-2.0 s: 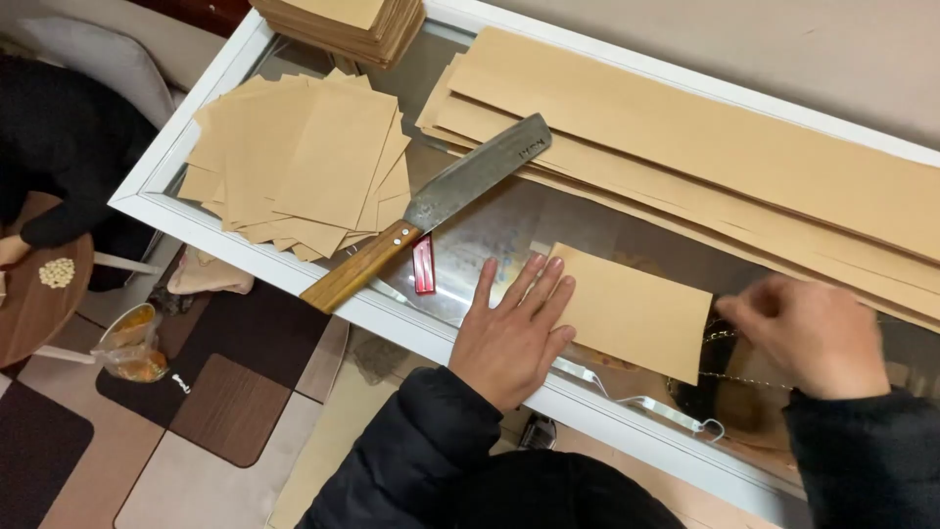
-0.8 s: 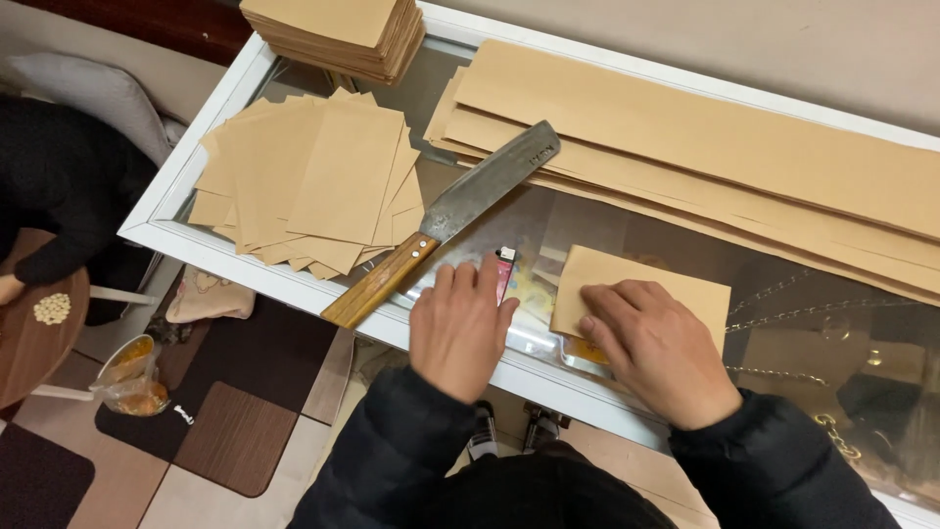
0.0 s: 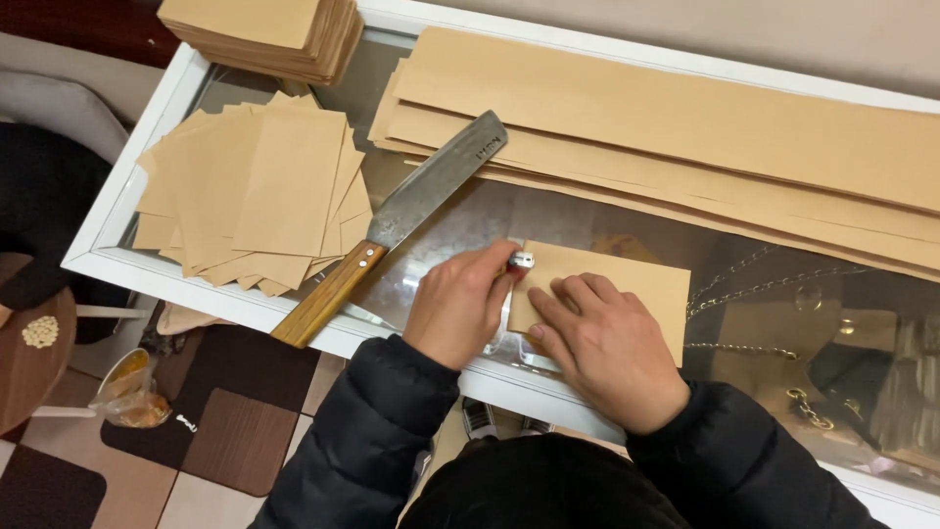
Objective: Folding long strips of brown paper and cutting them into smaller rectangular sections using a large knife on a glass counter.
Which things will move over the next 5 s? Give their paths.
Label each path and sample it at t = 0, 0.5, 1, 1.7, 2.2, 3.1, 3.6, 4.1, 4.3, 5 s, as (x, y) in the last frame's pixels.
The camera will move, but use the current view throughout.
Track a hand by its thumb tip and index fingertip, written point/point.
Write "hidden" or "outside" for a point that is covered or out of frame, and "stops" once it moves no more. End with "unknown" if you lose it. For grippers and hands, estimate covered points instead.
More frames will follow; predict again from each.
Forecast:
large knife with wooden handle: (394, 225) (394, 225) (394, 225) (394, 225) (394, 225) (394, 225) (388, 232) (431, 309) (429, 320) (442, 321)
red lighter: (519, 266) (527, 221) (514, 307) (454, 311) (446, 331) stops
short folded brown paper: (599, 303) (601, 302) (601, 304) (597, 301) (584, 318) (539, 362) (661, 358) (684, 333) (677, 326) (656, 319)
left hand: (513, 281)/(522, 263) (516, 237)/(519, 220) (506, 321)/(511, 305) (454, 313)/(439, 266) (504, 317)/(481, 264) (412, 304)/(407, 275) (386, 273)/(353, 224) (415, 362)/(388, 320) (416, 363)/(388, 329) (434, 360)/(406, 322)
right hand: (534, 329)/(530, 300) (536, 326)/(532, 299) (541, 326)/(536, 302) (593, 327)/(618, 249) (606, 314)/(614, 299) (547, 389)/(537, 376) (657, 355)/(648, 375) (693, 341)/(673, 353) (689, 334)/(671, 345) (664, 330)/(653, 336)

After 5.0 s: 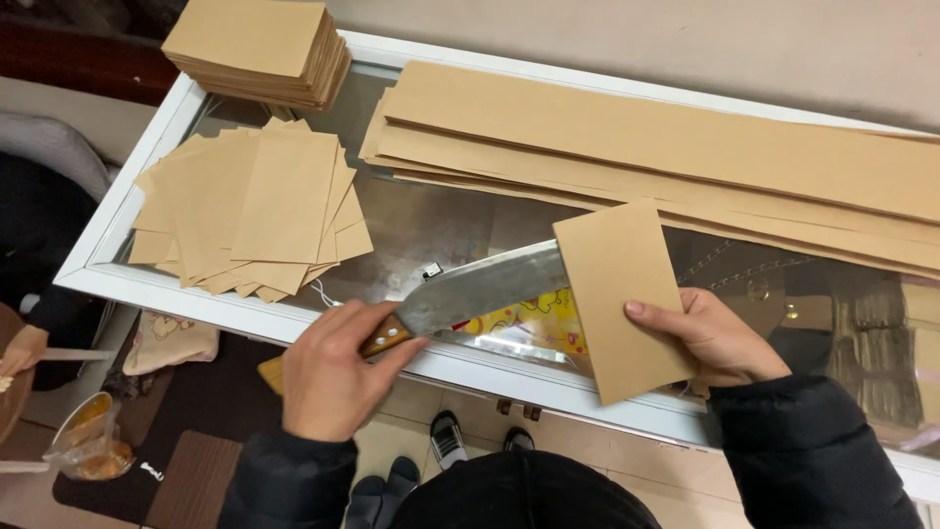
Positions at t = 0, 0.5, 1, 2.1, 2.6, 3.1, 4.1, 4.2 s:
large knife with wooden handle: (433, 307) (494, 289) (491, 304) (473, 320) (435, 336) (459, 324) (451, 322) (436, 326)
short folded brown paper: (624, 301) (587, 315) (589, 321) (573, 333) (592, 330) (584, 337) (596, 344) (604, 347)
left hand: (428, 342)/(400, 309) (488, 325)/(461, 290) (481, 343)/(455, 305) (473, 354)/(439, 317) (434, 371)/(399, 329) (457, 361)/(423, 319) (449, 358)/(416, 316) (433, 362)/(402, 319)
right hand: (632, 309)/(624, 319) (573, 332)/(590, 343) (582, 340)/(598, 349) (579, 349)/(570, 354) (599, 345)/(592, 356) (591, 353)/(582, 362) (606, 359)/(598, 367) (615, 360)/(604, 367)

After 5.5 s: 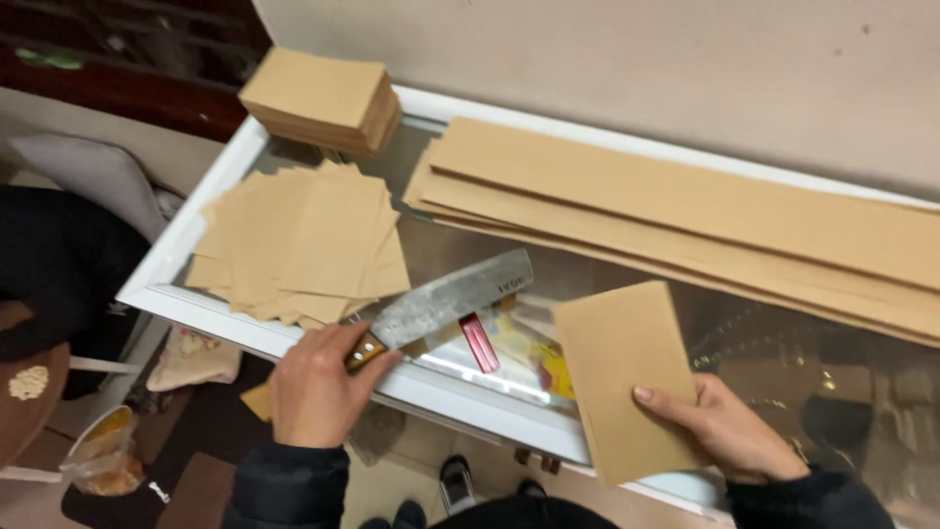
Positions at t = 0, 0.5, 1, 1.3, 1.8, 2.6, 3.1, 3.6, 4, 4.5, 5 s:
large knife with wooden handle: (394, 328) (410, 311) (411, 313) (411, 314) (407, 318) stops
short folded brown paper: (632, 382) (568, 334) (404, 276) (284, 237) (291, 244) stops
long brown paper strip: (705, 198) (705, 198) (705, 198) (705, 198) (705, 198) (685, 203) (649, 253) (598, 350) (529, 359) (521, 361) (523, 349)
left hand: (400, 358)/(367, 324) (407, 341)/(382, 310) (358, 304)/(336, 241) (253, 262)/(202, 217) (395, 350)/(396, 313) (489, 376)/(476, 358) (587, 356)/(551, 304) (491, 317)/(486, 326) (463, 314)/(444, 300) (414, 304)/(382, 290) (468, 298)/(461, 290)
right hand: (639, 397)/(622, 405) (576, 337)/(564, 333) (490, 321)/(474, 307) (541, 300)/(526, 291) (591, 220)/(597, 184) (597, 205)/(621, 209) (614, 261)/(647, 267) (633, 391)/(640, 361) (927, 426)/outside (898, 434)/outside (938, 444)/(936, 428)

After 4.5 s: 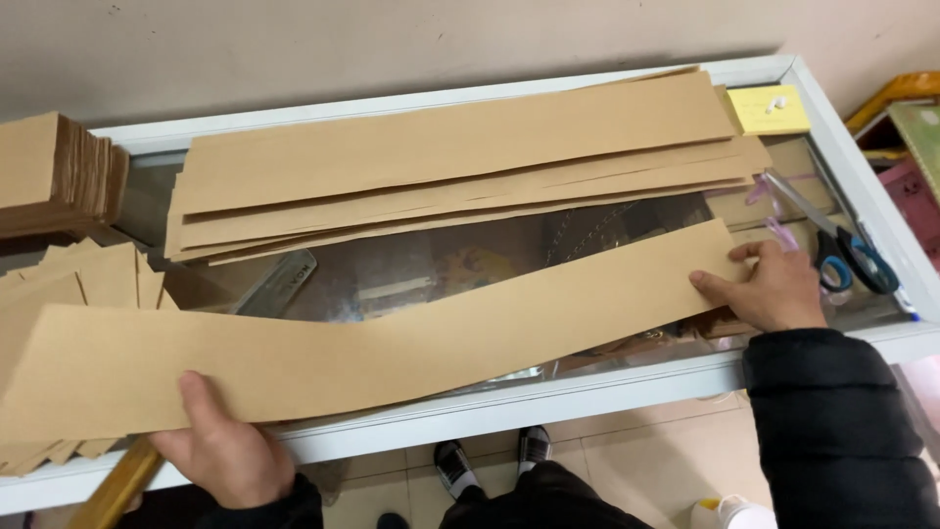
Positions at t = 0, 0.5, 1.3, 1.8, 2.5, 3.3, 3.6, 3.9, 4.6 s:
long brown paper strip: (397, 353) (416, 337) (504, 305) (501, 305) (499, 305) (509, 316) (558, 312) (554, 314) (504, 313)
left hand: (187, 380)/(152, 378) (234, 350)/(236, 339) (600, 345)/(581, 293) (600, 342)/(587, 296) (602, 342)/(588, 294) (593, 345)/(574, 296) (454, 356)/(441, 304) (416, 372)/(411, 325) (413, 379)/(401, 318)
right hand: (694, 277)/(735, 263) (718, 273)/(716, 259) (632, 310)/(633, 313) (629, 309)/(639, 319) (632, 307)/(638, 321) (645, 310)/(645, 317) (685, 290)/(696, 298) (683, 278)/(685, 284) (698, 249)/(709, 268)

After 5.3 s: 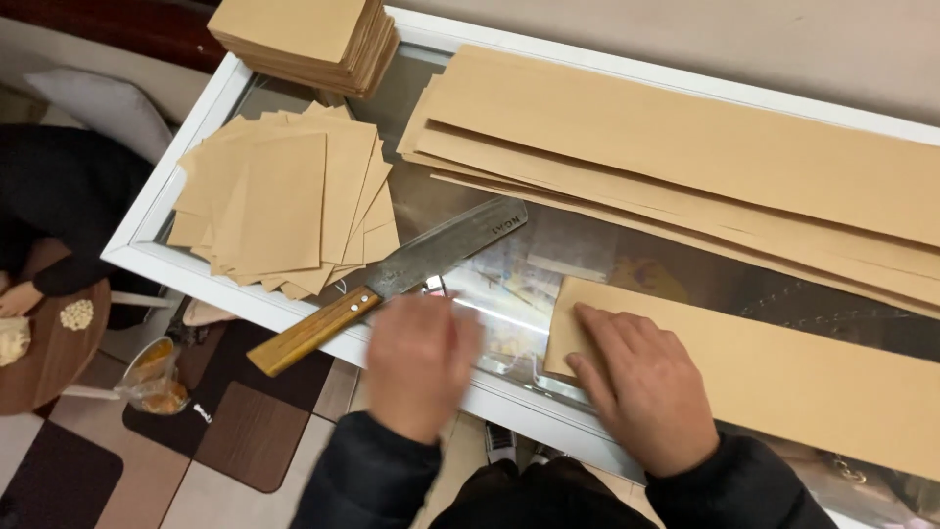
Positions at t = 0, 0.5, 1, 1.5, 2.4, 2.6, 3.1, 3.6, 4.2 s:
red lighter: (438, 294) (505, 303) (560, 299) (571, 251) (551, 388) (548, 360) (509, 343) (487, 347) (487, 347)
long brown paper strip: (749, 375) (753, 378) (742, 372) (739, 371) (735, 374) (737, 375) (731, 371) (708, 408) (708, 391)
left hand: (467, 313)/(453, 327) (510, 316)/(500, 286) (555, 306)/(558, 288) (554, 260)/(557, 254) (527, 386)/(543, 361) (526, 357)/(537, 323) (497, 330)/(493, 286) (573, 342)/(540, 310) (559, 317)/(550, 293)
right hand: (569, 359)/(582, 310) (566, 381)/(574, 339) (553, 372)/(573, 340) (561, 368)/(571, 335) (575, 367)/(571, 335) (573, 372)/(571, 334) (625, 358)/(649, 291) (613, 382)/(640, 317) (656, 366)/(673, 328)

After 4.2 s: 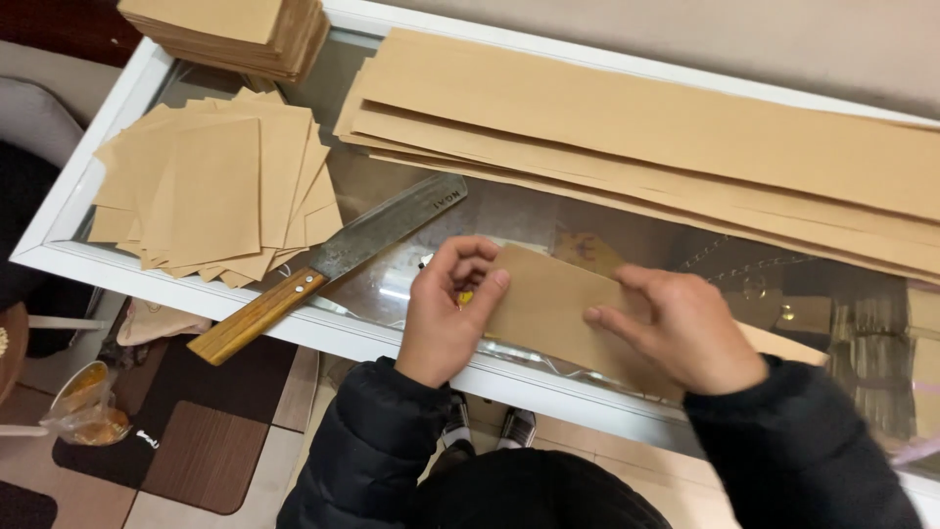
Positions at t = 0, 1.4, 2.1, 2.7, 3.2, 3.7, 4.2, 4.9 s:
large knife with wooden handle: (332, 260) (341, 275) (401, 302) (493, 281) (497, 279) (448, 300) (488, 284) (493, 283)
long brown paper strip: (639, 331) (663, 352) (675, 357) (638, 364) (640, 363) (669, 359) (633, 355) (631, 353)
left hand: (503, 275)/(493, 252) (333, 309)/(312, 259) (399, 336)/(372, 288) (497, 320)/(464, 273) (497, 311)/(462, 273) (450, 334)/(413, 295) (494, 313)/(457, 271) (496, 309)/(463, 271)
right hand: (594, 316)/(609, 282) (651, 278)/(653, 309) (664, 277)/(654, 296) (617, 295)/(607, 307) (618, 298)/(607, 310) (650, 288)/(639, 301) (613, 295)/(605, 313) (607, 296)/(593, 310)

